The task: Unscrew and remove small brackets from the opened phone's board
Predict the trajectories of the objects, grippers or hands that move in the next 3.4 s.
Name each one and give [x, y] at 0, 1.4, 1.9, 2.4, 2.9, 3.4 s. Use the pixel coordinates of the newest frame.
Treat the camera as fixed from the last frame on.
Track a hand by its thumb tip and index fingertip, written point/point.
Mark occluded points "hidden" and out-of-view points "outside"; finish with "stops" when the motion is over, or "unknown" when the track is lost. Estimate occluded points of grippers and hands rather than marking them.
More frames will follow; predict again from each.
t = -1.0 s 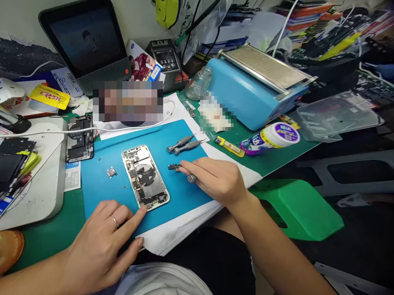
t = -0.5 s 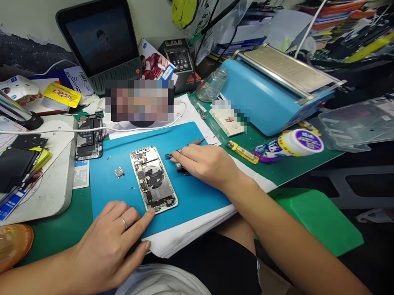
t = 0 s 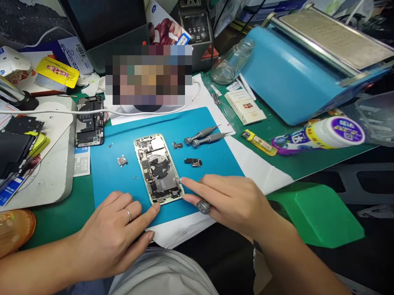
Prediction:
gray precision screwdriver with round cap: [202, 205] [185, 190] [208, 191] [190, 176] [225, 182] hidden
left hand: [148, 229]/[161, 207] [71, 275]/[63, 257] [77, 260]/[70, 243] [76, 259]/[70, 240] [78, 255]/[71, 236] [71, 244]/[60, 228]
right hand: [185, 191]/[183, 180] [178, 199]/[175, 182] [202, 193]/[188, 181] [190, 173]/[169, 172] [227, 194]/[203, 183] [259, 206]/[223, 185]

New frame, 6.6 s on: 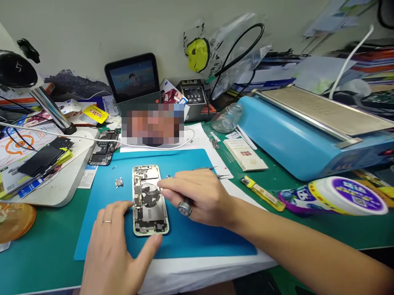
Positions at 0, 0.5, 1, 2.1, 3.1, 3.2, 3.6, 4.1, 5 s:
opened pale green iPhone: [150, 200] [151, 199] [150, 197] [150, 197] [162, 201] [163, 204] [169, 220] [168, 218] [150, 202]
gray precision screwdriver with round cap: [185, 206] [176, 202] [187, 191] [176, 168] [216, 194] [219, 197] [237, 214] [231, 209] [188, 201]
left hand: [153, 227]/[135, 205] [159, 224]/[138, 189] [159, 218]/[133, 184] [148, 220]/[136, 185] [163, 223]/[138, 186] [163, 225]/[139, 187] [164, 237]/[146, 198] [163, 234]/[143, 197] [156, 220]/[130, 192]
right hand: [166, 190]/[160, 191] [157, 189]/[151, 187] [165, 182]/[160, 183] [163, 165]/[155, 161] [186, 188]/[158, 164] [192, 191]/[159, 166] [216, 223]/[163, 177] [209, 212]/[161, 174] [164, 191]/[155, 164]

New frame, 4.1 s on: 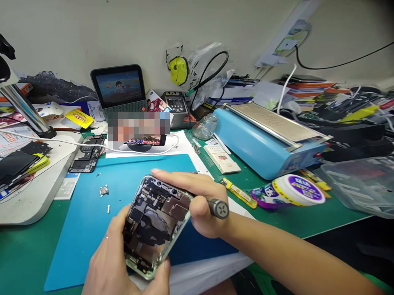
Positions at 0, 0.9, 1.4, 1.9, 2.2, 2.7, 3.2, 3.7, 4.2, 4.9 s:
opened pale green iPhone: [156, 225] [136, 211] stops
gray precision screwdriver with round cap: [215, 207] [175, 205] [171, 206] [174, 207] [170, 205] [193, 201] [176, 255] [177, 250] [184, 246] [195, 238]
left hand: [151, 245]/[130, 206] [143, 230]/[115, 201] [143, 231]/[116, 202] [144, 231]/[117, 201] [144, 231]/[119, 202] [143, 231]/[116, 202] stops
right hand: [197, 212]/[149, 178] [152, 197]/[142, 169] [146, 198]/[144, 171] [150, 200]/[143, 171] [146, 195]/[146, 172] [168, 190]/[158, 178] [154, 230]/[134, 220] [153, 222]/[139, 215] unknown

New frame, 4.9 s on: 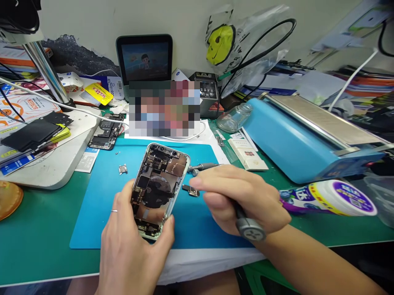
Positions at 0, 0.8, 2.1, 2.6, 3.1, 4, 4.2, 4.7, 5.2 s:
opened pale green iPhone: [158, 190] [160, 191] [182, 195] [176, 192] [173, 197] [165, 232] [188, 294] outside outside
gray precision screwdriver with round cap: [245, 223] [212, 182] hidden [259, 184] [254, 196] [245, 223] [288, 279] [264, 212] [244, 205]
left hand: [162, 211]/[136, 180] [162, 212]/[140, 179] [167, 222]/[142, 175] [146, 202]/[146, 203] [138, 200]/[144, 211] [100, 213]/[163, 207] [129, 294]/[193, 280] unknown
right hand: [202, 192]/[187, 189] [178, 175]/[183, 143] unknown

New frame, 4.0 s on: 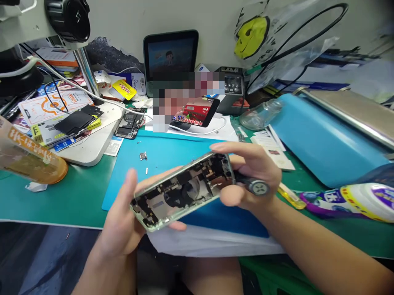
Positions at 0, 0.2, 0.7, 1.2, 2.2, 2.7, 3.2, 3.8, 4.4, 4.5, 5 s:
opened pale green iPhone: [183, 191] [198, 226] outside outside [233, 230] [201, 176] [182, 187] [177, 190] [176, 192] [181, 193] [176, 190]
gray precision screwdriver with round cap: [249, 184] [278, 219] [273, 188] [255, 185] [309, 190] [285, 175] [242, 190] [232, 186] [232, 190] [235, 191] [239, 190]
left hand: [134, 173]/[181, 179] [158, 218]/[203, 224] outside outside [192, 272]/[205, 230] [185, 158]/[181, 178] [171, 172]/[178, 179] [151, 192]/[163, 185] [146, 193]/[171, 186] [145, 198]/[170, 187] [143, 206]/[157, 200]
right hand: [226, 201]/[225, 144] [244, 240]/[248, 167] [253, 217]/[213, 153] [238, 215]/[201, 157] [295, 192]/[226, 161] [307, 164]/[228, 158] [203, 174]/[199, 185] [200, 180]/[193, 185] [199, 178]/[194, 185] [200, 177]/[195, 184] [202, 181]/[198, 186]

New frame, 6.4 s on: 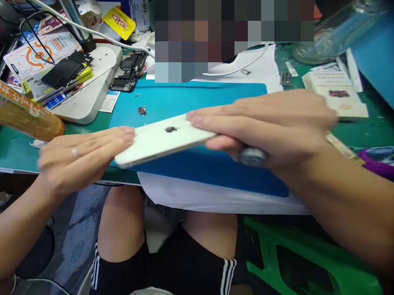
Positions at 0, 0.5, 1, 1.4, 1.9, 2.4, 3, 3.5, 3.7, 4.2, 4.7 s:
opened pale green iPhone: [171, 138] [174, 132] [172, 130] [170, 126] [171, 124] [170, 124] [170, 138] [166, 126] [163, 126] [168, 124] [170, 138]
gray precision screwdriver with round cap: [250, 155] [258, 131] [243, 126] [245, 109] [255, 105] [241, 101] [276, 134] [252, 108] [239, 107] [236, 97] [242, 93]
left hand: [116, 156]/[134, 142] [134, 147]/[146, 133] [137, 143]/[144, 134] [135, 142]/[142, 134] [132, 140]/[140, 130] [135, 143]/[140, 135] [108, 151]/[135, 132] [123, 151]/[142, 134] [128, 148]/[144, 135] [127, 144]/[136, 119] [159, 170]/[151, 135]
right hand: [206, 146]/[190, 134] [204, 121]/[198, 130] [202, 118]/[196, 128] [206, 109]/[245, 125] [207, 106]/[237, 126] [205, 102]/[227, 126] [214, 126]/[197, 121] [206, 106]/[199, 124] [200, 103]/[200, 124] [201, 95]/[205, 116] [217, 78]/[190, 88]

